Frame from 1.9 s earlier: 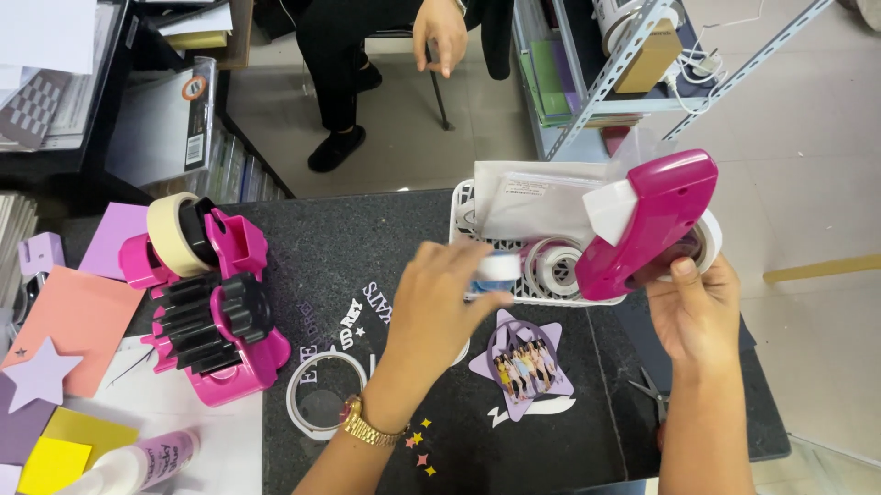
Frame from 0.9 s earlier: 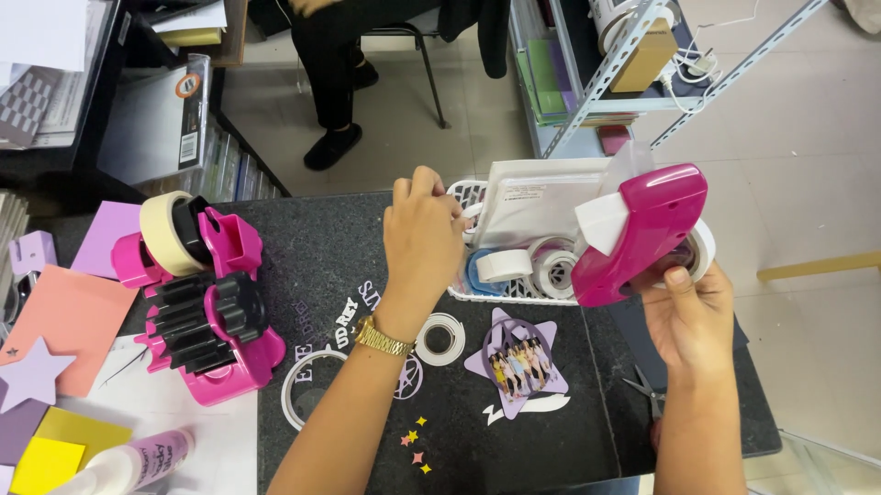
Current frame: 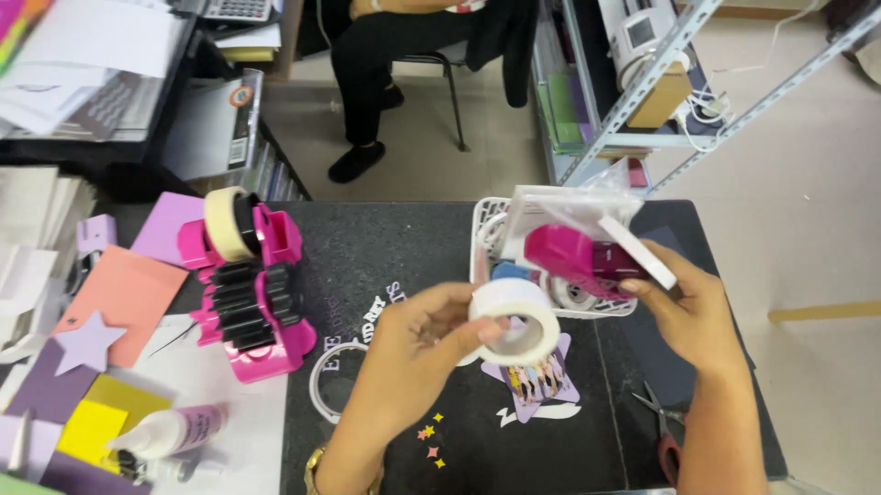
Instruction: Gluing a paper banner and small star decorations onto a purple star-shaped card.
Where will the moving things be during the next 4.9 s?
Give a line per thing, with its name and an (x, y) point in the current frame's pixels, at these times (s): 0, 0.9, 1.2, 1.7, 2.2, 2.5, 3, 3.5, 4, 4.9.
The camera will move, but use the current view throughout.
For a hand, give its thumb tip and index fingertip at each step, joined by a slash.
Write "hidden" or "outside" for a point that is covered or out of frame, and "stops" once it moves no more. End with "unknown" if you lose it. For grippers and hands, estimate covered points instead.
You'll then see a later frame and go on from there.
pink handheld tape dispenser bundled with a tape roll: (595, 258) (520, 298) stops
wide white tape roll: (513, 322) outside outside outside outside outside outside outside outside outside
narrow white foam tape roll: (459, 343) (459, 343) (448, 335) outside outside outside outside (597, 247) (532, 227) (412, 317)
left hand: (500, 330)/(508, 304) outside outside outside outside outside outside outside outside outside
right hand: (626, 284)/(632, 243) (544, 359)/(549, 317) (453, 370)/(455, 339) outside outside outside outside (588, 243)/(581, 243) (527, 218)/(524, 230) (383, 340)/(385, 335)

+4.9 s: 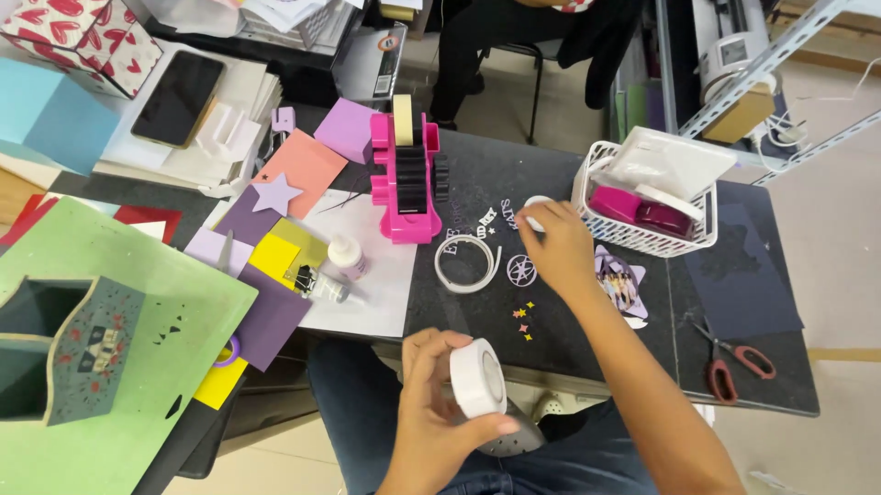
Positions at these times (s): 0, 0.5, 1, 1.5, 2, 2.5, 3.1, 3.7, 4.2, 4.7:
wide white tape roll: (479, 380) (567, 415) (546, 425) (536, 421) (528, 402) (523, 390) (518, 389) (517, 386) (524, 387) (537, 385)
white paper banner: (630, 322) (630, 322) (630, 322) (630, 322) (611, 327) (607, 336) (608, 336) (608, 334) (612, 332) (616, 331)
left hand: (517, 424)/(471, 345) (545, 398)/(570, 385) (553, 456)/(561, 390) (549, 445)/(543, 396) (541, 427)/(535, 384) (537, 417)/(531, 376) (534, 417)/(529, 379) (532, 414)/(532, 384) (538, 411)/(530, 368) (547, 404)/(542, 365)
right hand: (520, 220)/(520, 218) (598, 395)/(567, 410) (574, 393)/(599, 404) (604, 352)/(614, 329) (583, 370)/(604, 338) (589, 375)/(601, 348) (596, 374)/(607, 349) stops

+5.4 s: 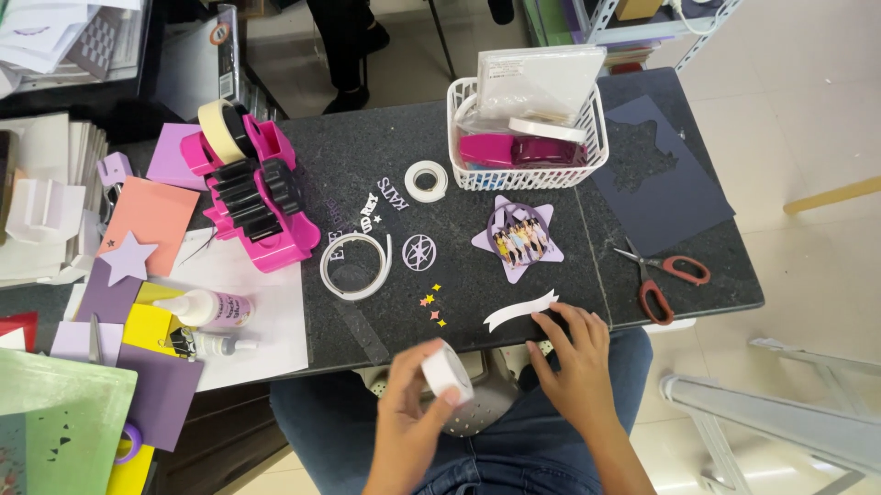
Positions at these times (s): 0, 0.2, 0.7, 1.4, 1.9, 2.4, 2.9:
wide white tape roll: (446, 374) (393, 290) (475, 103) (483, 108) stops
white paper banner: (520, 309) (518, 306) (521, 305) (522, 302) (524, 299) (521, 301) (534, 296)
left hand: (456, 392)/(440, 349) (408, 311)/(381, 262) (490, 116)/(486, 76) (499, 115)/(487, 82) (545, 151)/(511, 78) (514, 132)/(487, 85) (542, 343)/(534, 285)
right hand: (532, 341)/(536, 315) (534, 327)/(539, 301) (567, 276)/(562, 285) (565, 279)/(562, 288) (567, 278)/(560, 289) (564, 277)/(558, 284) (562, 277)/(555, 280)

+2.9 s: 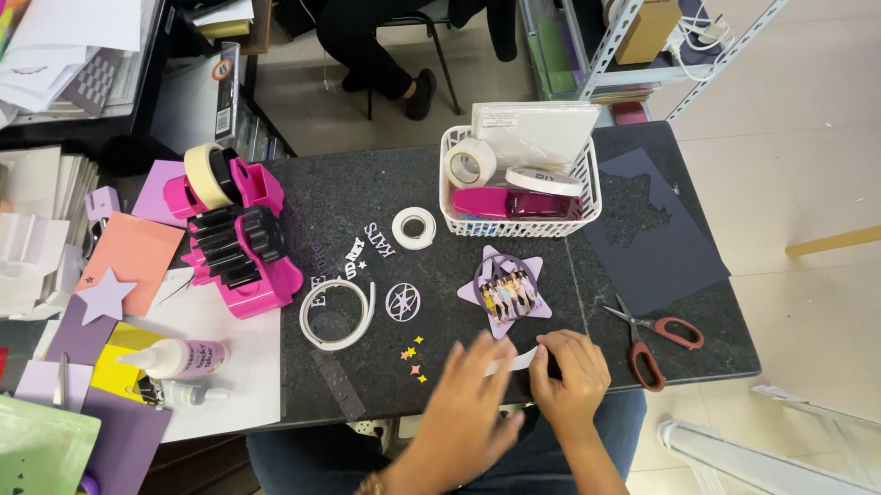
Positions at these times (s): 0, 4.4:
left hand: (521, 414)/(514, 351) (433, 383)/(426, 389)

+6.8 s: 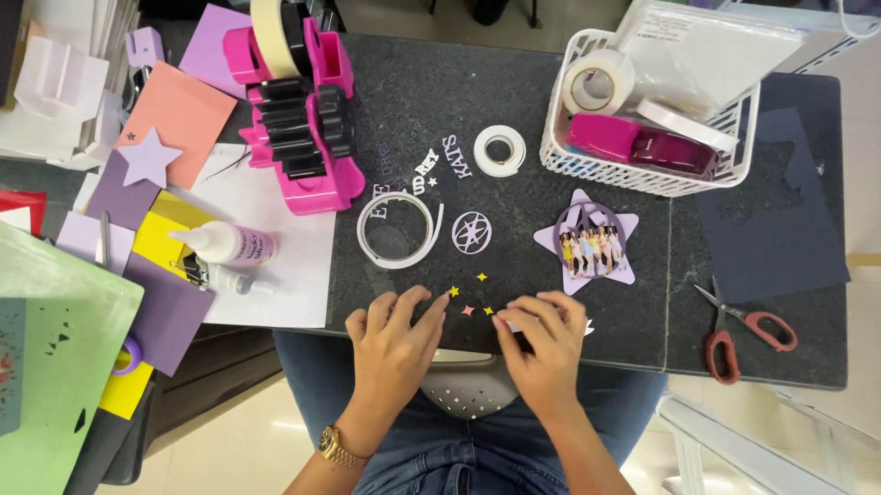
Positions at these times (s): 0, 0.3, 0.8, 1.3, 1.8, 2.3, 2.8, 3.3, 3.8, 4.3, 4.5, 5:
white paper banner: (585, 327) (585, 327) (585, 327) (539, 320) (541, 320) (549, 318) stops
large thin white tape ring: (396, 230) (396, 230) (396, 230) (396, 230) (396, 230) (396, 230) (396, 230) (396, 230) (396, 230) (410, 224) (407, 224) (374, 266)
small pink paper star: (447, 294) (446, 294) (443, 301) (448, 316) hidden hidden hidden hidden hidden (445, 299) stops
left hand: (436, 311)/(444, 301) (437, 311)/(444, 300) (439, 310)/(438, 303) (456, 347)/(446, 320) (443, 344)/(453, 343) (476, 350)/(473, 351) (513, 331)/(509, 334) (448, 305)/(448, 303) (443, 306)/(444, 300) (435, 199)/(408, 167) (451, 254)/(398, 190) (401, 295)/(388, 227)
right hand: (497, 313)/(500, 316) (476, 299)/(464, 289) (471, 301)/(466, 291) (546, 309)/(541, 301) (554, 314)/(546, 308) (586, 318)/(577, 314) (609, 321)/(598, 318) (597, 317)/(587, 317) (597, 319)/(590, 319) (605, 318)/(594, 324) stops

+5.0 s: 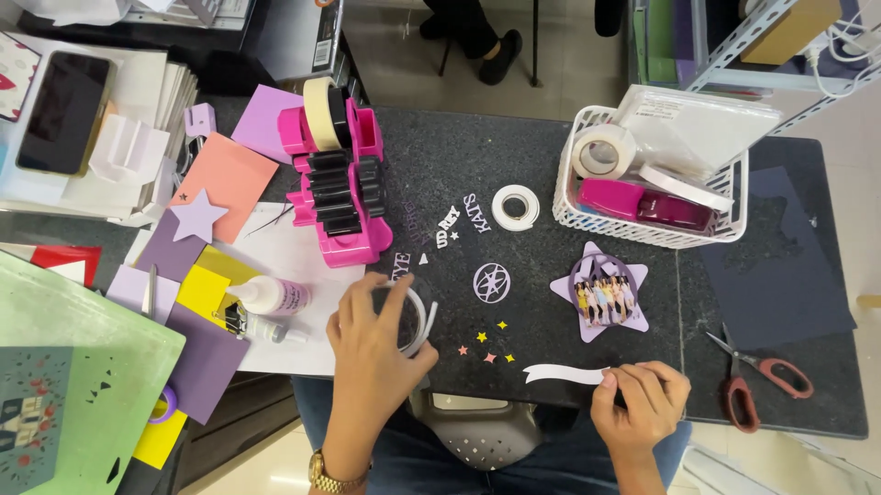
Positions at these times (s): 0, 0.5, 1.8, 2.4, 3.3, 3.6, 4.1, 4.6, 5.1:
white paper banner: (566, 373) (565, 374) (564, 371) (568, 380) (562, 370) (562, 370) (562, 370) (562, 370) (538, 369)
tiny white paper cutout: (423, 258) (426, 262) hidden (501, 366) (547, 455) (561, 463) (565, 481) (502, 453) (415, 414)
left hand: (421, 346)/(410, 283) (430, 281)/(422, 254) (429, 269)/(428, 267) (494, 369)/(498, 358) (536, 452)/(547, 423) (562, 486)/(565, 454) outside/(568, 485) (501, 452)/(502, 436) (420, 415)/(422, 398)
right hand: (613, 369)/(605, 375) (612, 371)/(605, 377) (613, 368)/(604, 377) (622, 386)/(615, 381) (547, 448)/(544, 451) (561, 443)/(561, 448) (573, 461)/(561, 463) (573, 453)/(557, 454) (513, 374)/(520, 346)

